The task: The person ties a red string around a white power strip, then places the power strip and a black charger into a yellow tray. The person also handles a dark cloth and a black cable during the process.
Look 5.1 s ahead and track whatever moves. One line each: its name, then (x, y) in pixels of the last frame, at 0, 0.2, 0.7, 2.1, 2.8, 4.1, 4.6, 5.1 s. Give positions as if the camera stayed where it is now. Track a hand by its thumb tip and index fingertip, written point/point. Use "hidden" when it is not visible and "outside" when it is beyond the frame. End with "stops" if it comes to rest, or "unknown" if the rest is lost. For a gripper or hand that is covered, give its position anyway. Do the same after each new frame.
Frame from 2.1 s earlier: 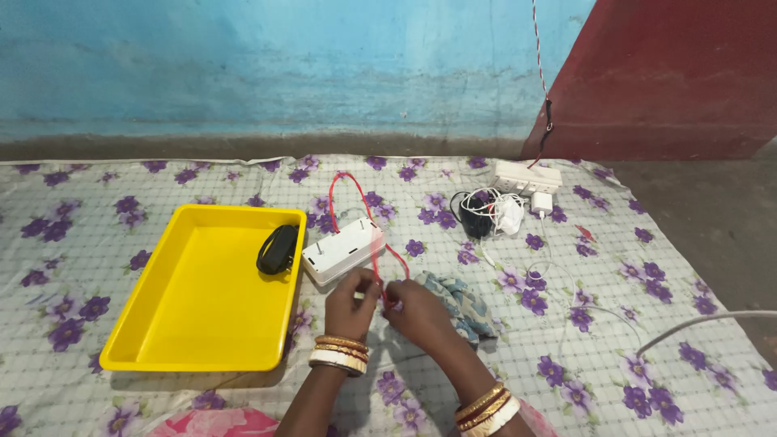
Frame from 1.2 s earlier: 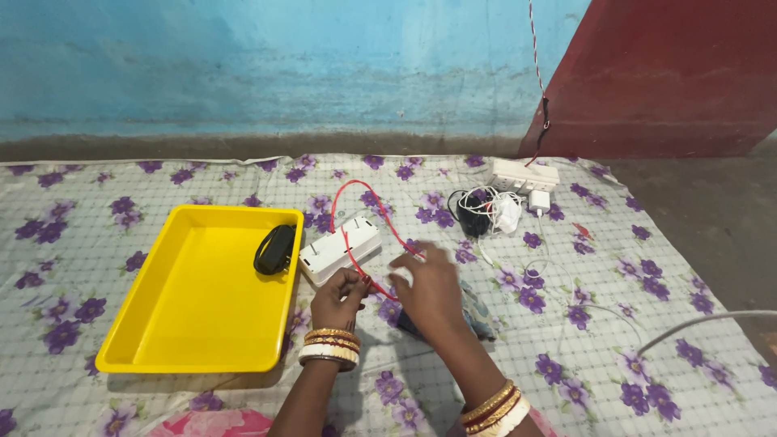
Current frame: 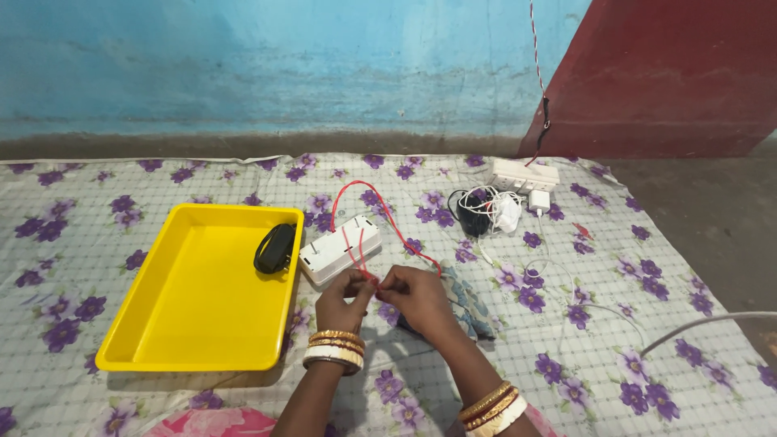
red cord: (384, 269) (378, 271) (378, 273) (399, 262) (388, 255) (407, 255) (408, 265) (409, 263)
left hand: (372, 283)/(368, 281) (365, 279)/(370, 272) (354, 274)/(359, 274) (367, 279)/(369, 271) (380, 283)/(380, 275) (351, 270)/(359, 259) (332, 264)/(341, 260) (388, 305)/(392, 278)
right hand: (380, 295)/(385, 292) (380, 288)/(383, 286) (380, 290)/(377, 282) (399, 278)/(393, 272) (382, 287)/(391, 269) (398, 281)/(398, 278) (368, 303)/(368, 286) (404, 273)/(403, 272)

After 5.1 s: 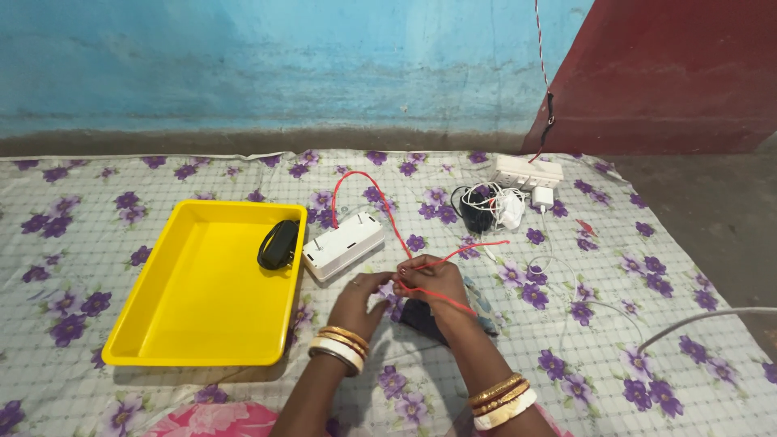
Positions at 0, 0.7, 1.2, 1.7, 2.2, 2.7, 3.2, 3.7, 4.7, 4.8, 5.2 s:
red cord: (408, 260) (384, 252) (398, 249) (402, 269) (396, 255) (395, 251) (394, 274) (386, 254) (397, 255) (393, 257) (389, 257)
left hand: (388, 302)/(391, 275) (337, 268)/(346, 268) (360, 268)/(375, 269) (328, 267)/(336, 260) (374, 288)/(388, 268) (368, 276)/(367, 264) (309, 270)/(309, 271) (353, 262)/(358, 256) (335, 257)/(357, 265) (337, 256)/(357, 268) (322, 256)/(348, 258)
right hand: (403, 269)/(402, 268) (378, 283)/(368, 275) (380, 285)/(380, 277) (417, 264)/(412, 262) (381, 294)/(384, 292) (392, 287)/(387, 277) (448, 248)/(439, 244) (381, 288)/(387, 278) (362, 313)/(367, 312) (364, 307)/(370, 304) (387, 280)/(386, 278)

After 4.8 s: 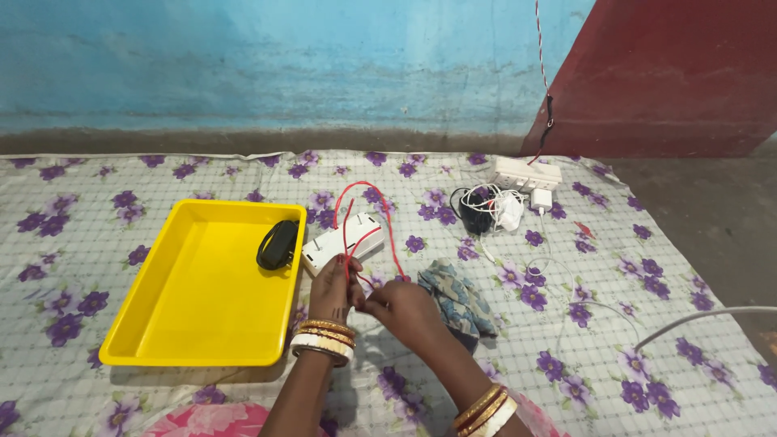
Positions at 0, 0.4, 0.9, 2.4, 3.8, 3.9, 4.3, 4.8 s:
red cord: (396, 259) (391, 259) (384, 267) (378, 291) (396, 293) (399, 299) (405, 305) (391, 308)
left hand: (339, 257)/(359, 269) (325, 257)/(350, 259) (285, 258)/(296, 262) (382, 306)/(378, 289) (380, 311)/(389, 310) (384, 319)/(394, 320) (379, 311)/(387, 307) (357, 279)/(365, 278)
right hand: (366, 309)/(372, 306) (389, 281)/(388, 279) (378, 316)/(370, 306) (430, 259)/(436, 270) (430, 271)/(433, 270) (417, 275)/(420, 273) (396, 292)/(389, 293) (393, 301)/(393, 304)

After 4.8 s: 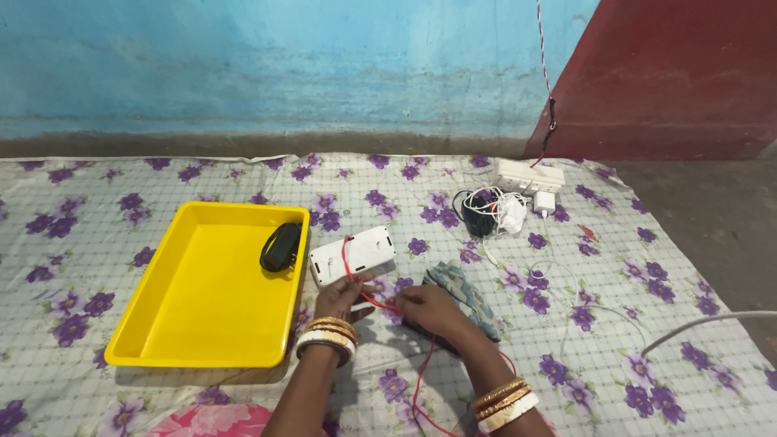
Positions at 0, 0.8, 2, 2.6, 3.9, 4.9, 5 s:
red cord: (395, 310) (385, 310) (468, 350) (395, 286) (392, 274) (347, 264) (345, 263)
left hand: (360, 280)/(369, 279) (374, 304)/(378, 309) (379, 289)/(381, 299) (374, 278)/(376, 282) (354, 265)/(357, 264) (356, 261)/(365, 260) (353, 261)/(363, 261)
right hand: (397, 303)/(396, 305) (385, 317)/(392, 315) (386, 297)/(388, 297) (393, 283)/(392, 284) (400, 283)/(395, 289) (394, 276)/(396, 270) (383, 278)/(385, 270)

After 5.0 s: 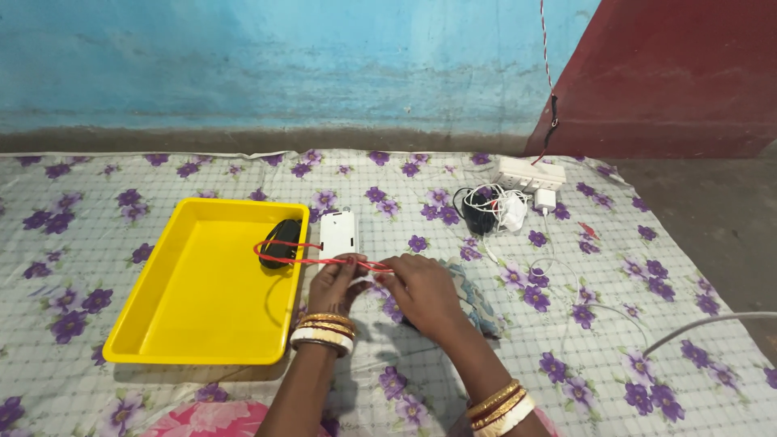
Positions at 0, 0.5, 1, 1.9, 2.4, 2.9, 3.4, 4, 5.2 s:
red cord: (344, 261) (340, 257) (330, 285) (336, 263) (334, 239) (336, 259) (330, 255) (335, 249) (319, 254)
left hand: (352, 259)/(361, 259) (286, 245)/(299, 253) (289, 247)/(306, 256) (299, 253)/(311, 256) (291, 254)/(302, 250) (312, 248)/(324, 258) (314, 247)/(326, 253) (352, 262)/(360, 258) (305, 250)/(312, 244)
right hand: (381, 275)/(384, 268) (427, 260)/(423, 272) (419, 313)/(415, 320) (420, 302)/(426, 312) (418, 274)/(406, 280) (454, 248)/(458, 258) (377, 284)/(373, 281) (384, 274)/(387, 268) (437, 271)/(438, 262)

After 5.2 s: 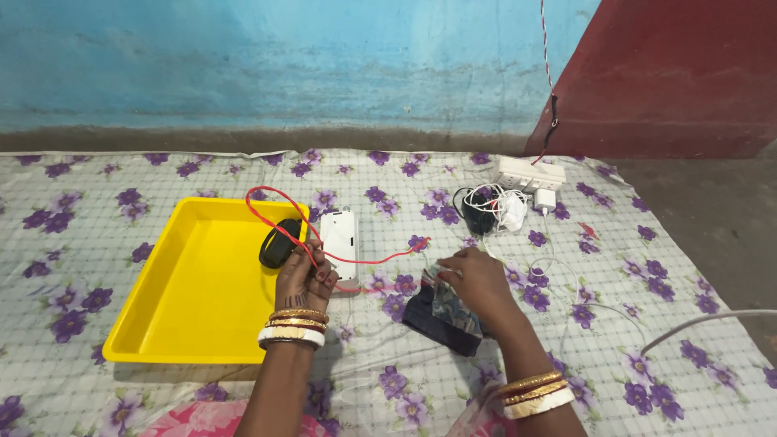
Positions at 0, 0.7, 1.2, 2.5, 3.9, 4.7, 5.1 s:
left hand: (307, 251)/(314, 245) (325, 250)/(329, 245) (322, 251)/(325, 246) (340, 255)/(339, 254) (325, 250)/(330, 251) (315, 256)/(320, 255) (334, 254)/(339, 250)
right hand: (439, 272)/(440, 263) (401, 263)/(400, 256) (388, 289)/(390, 263) (391, 274)/(402, 275) (407, 269)/(421, 239) (430, 248)/(432, 230) (408, 280)/(398, 270)

